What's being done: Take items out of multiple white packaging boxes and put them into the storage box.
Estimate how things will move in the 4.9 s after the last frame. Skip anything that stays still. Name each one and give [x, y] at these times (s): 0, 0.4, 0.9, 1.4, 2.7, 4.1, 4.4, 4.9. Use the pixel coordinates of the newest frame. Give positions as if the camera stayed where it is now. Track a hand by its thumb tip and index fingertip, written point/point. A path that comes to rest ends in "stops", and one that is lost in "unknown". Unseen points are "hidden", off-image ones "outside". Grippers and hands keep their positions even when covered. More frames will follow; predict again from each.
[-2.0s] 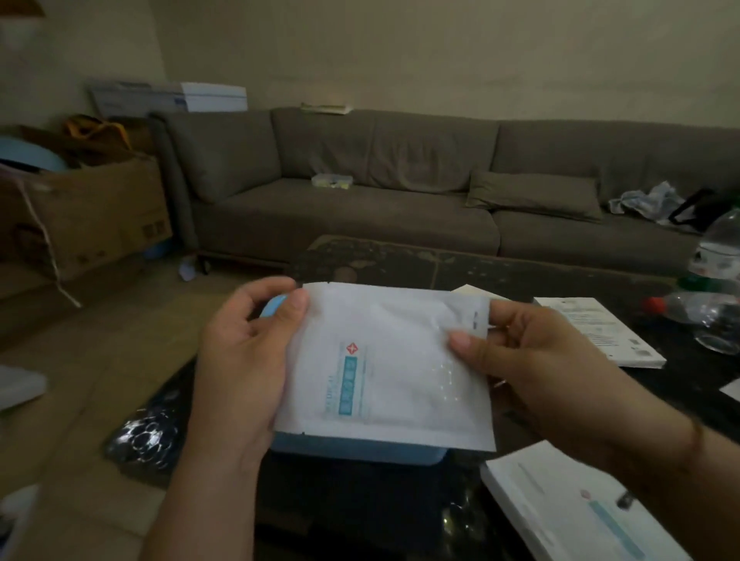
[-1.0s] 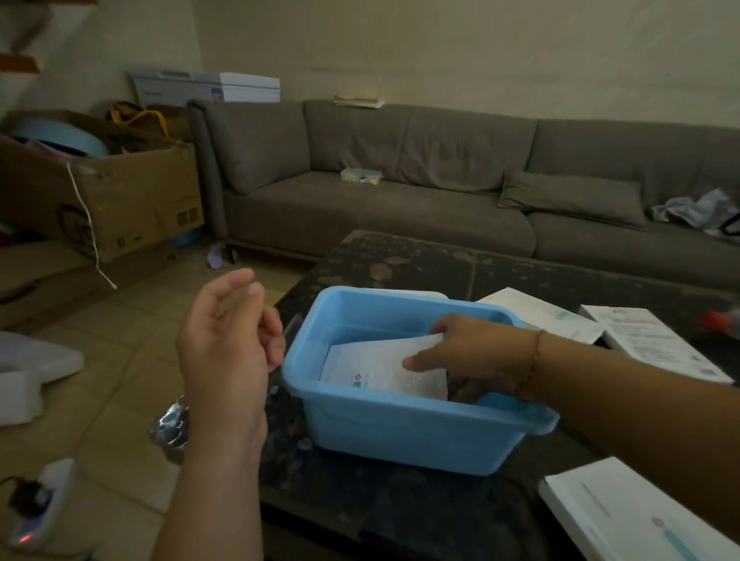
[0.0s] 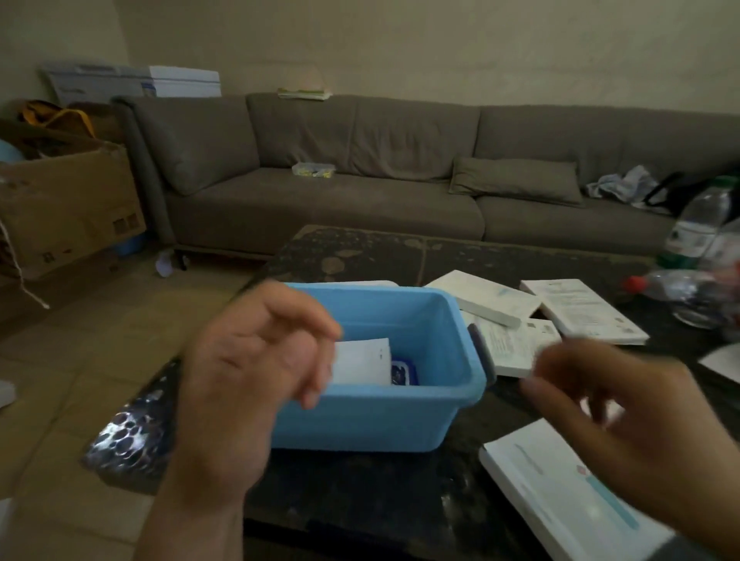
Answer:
white mask sachet: hidden hidden hidden hidden [416, 350] [322, 367] stops
white packaging box: [575, 492] [604, 474] [639, 453] [644, 448] [577, 490] [577, 490] [577, 490] [614, 473]

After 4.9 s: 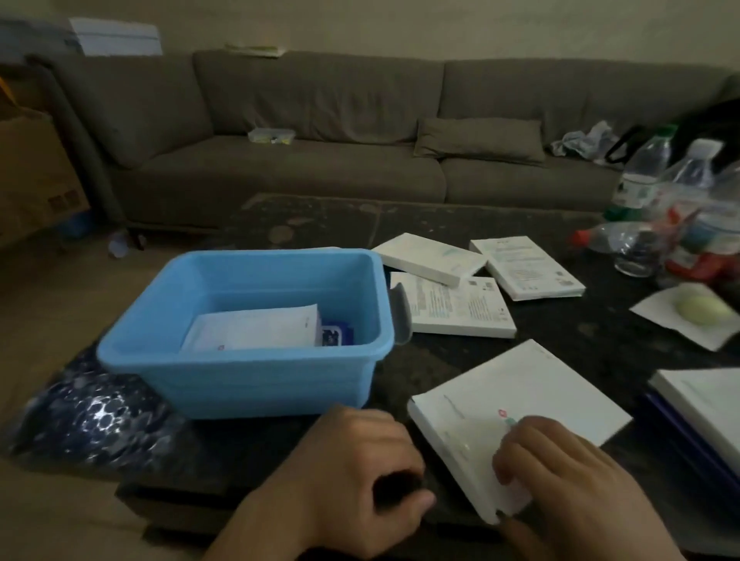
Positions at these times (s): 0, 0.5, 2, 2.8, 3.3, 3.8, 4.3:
white mask sachet: hidden hidden [404, 368] [243, 318] [259, 328] stops
white packaging box: [518, 416] [548, 387] [452, 428] [452, 428] [452, 428] [535, 407] [575, 387]
left hand: [437, 491]/[418, 486] [511, 457]/[533, 432] [361, 274]/[373, 269] [70, 243]/[83, 232] [83, 218]/[123, 214] [486, 398]/[488, 404] [463, 296]/[500, 274]
right hand: outside/[492, 512] [597, 397]/[571, 412] [498, 467]/[452, 366] [274, 296]/[267, 293] [360, 297]/[365, 292] [530, 490]/[497, 462] [632, 305]/[608, 288]

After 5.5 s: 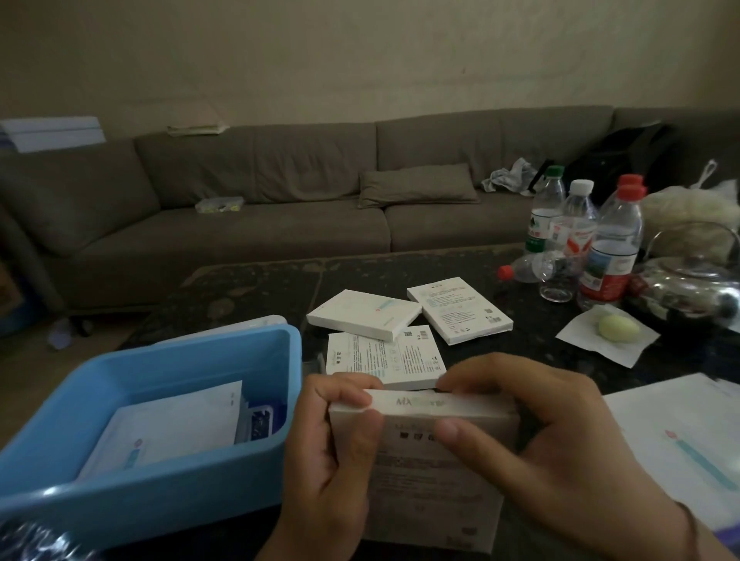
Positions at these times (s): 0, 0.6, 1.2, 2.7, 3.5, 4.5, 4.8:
white packaging box: [422, 472] [409, 466] [498, 329] [520, 376] stops
white packaging box: [384, 356] [384, 356] [384, 356] [418, 417] [455, 425] [453, 426] [463, 431]
left hand: [390, 416]/[375, 395] [435, 453]/[376, 405] [424, 416]/[365, 336] [377, 405]/[384, 412] [398, 389]/[398, 345] [401, 393]/[402, 349] [404, 399]/[406, 353]
right hand: [442, 425]/[436, 388] [420, 467]/[409, 438] [568, 316]/[572, 263] [428, 455]/[443, 459] [466, 405]/[470, 361] [479, 342]/[469, 356] [480, 300]/[469, 325]

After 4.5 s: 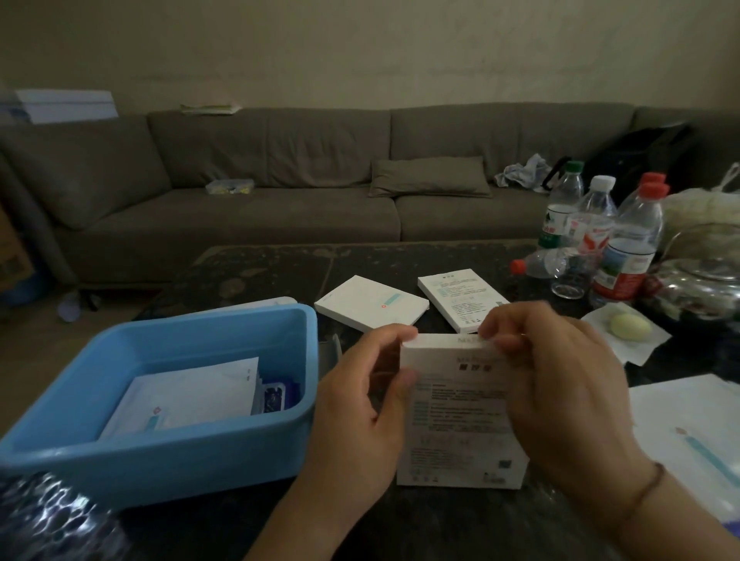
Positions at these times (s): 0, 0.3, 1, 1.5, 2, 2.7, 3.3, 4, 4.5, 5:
white packaging box: [465, 411] [472, 416] [471, 414] [483, 421] [476, 422] [480, 421] [504, 454] [445, 463] [444, 469] [449, 468]
left hand: [422, 372]/[426, 330] [425, 378]/[429, 333] [418, 370]/[427, 342] [424, 376]/[426, 354] [424, 378]/[430, 354] [425, 379]/[452, 343] [456, 444]/[442, 419] [437, 460]/[435, 453] [401, 460]/[416, 457] [389, 453]/[391, 486]
right hand: [502, 327]/[492, 340] [508, 284]/[494, 309] [536, 337]/[525, 320] [545, 367]/[519, 369] [507, 367]/[462, 333] [551, 341]/[546, 366] [564, 475]/[539, 395] [441, 519]/[470, 465] [390, 538]/[421, 484] [386, 549]/[416, 507]

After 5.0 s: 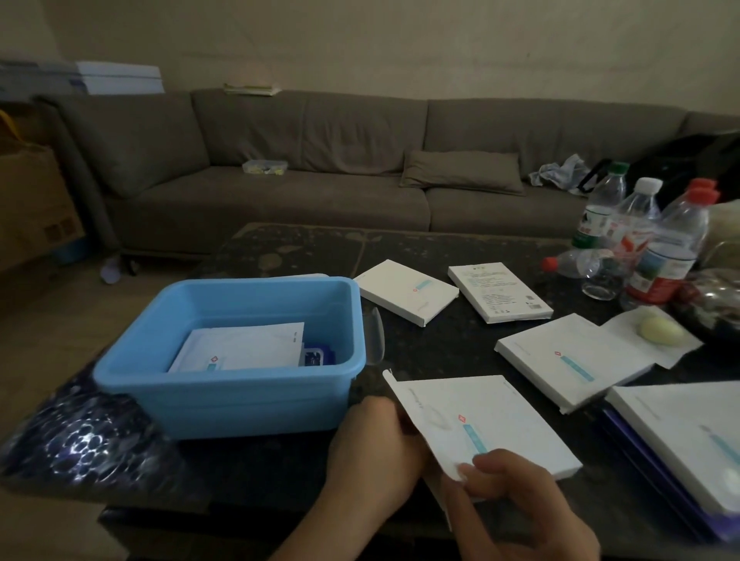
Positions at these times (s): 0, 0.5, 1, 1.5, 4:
white mask sachet: hidden hidden [415, 472] [389, 447] [232, 358]
white packaging box: [486, 428] [493, 431] [500, 434] [499, 447] hidden
left hand: [423, 416]/[425, 443] [438, 429]/[451, 429] [370, 460]/[382, 461] [242, 443]/[318, 408] unknown
right hand: [421, 493]/[456, 454] [436, 463]/[464, 454] [454, 500]/[471, 478] [392, 527]/[368, 443] unknown

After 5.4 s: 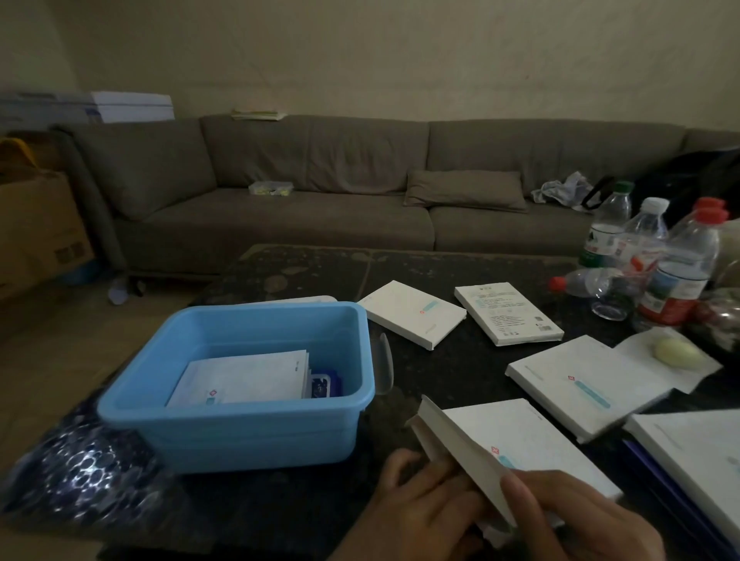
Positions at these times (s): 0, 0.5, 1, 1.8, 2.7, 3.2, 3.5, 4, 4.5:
white mask sachet: hidden hidden hidden [260, 356] [238, 377] stops
white packaging box: hidden hidden [409, 467] [409, 467] [409, 467] [409, 467] [409, 467] [510, 449] [514, 450]

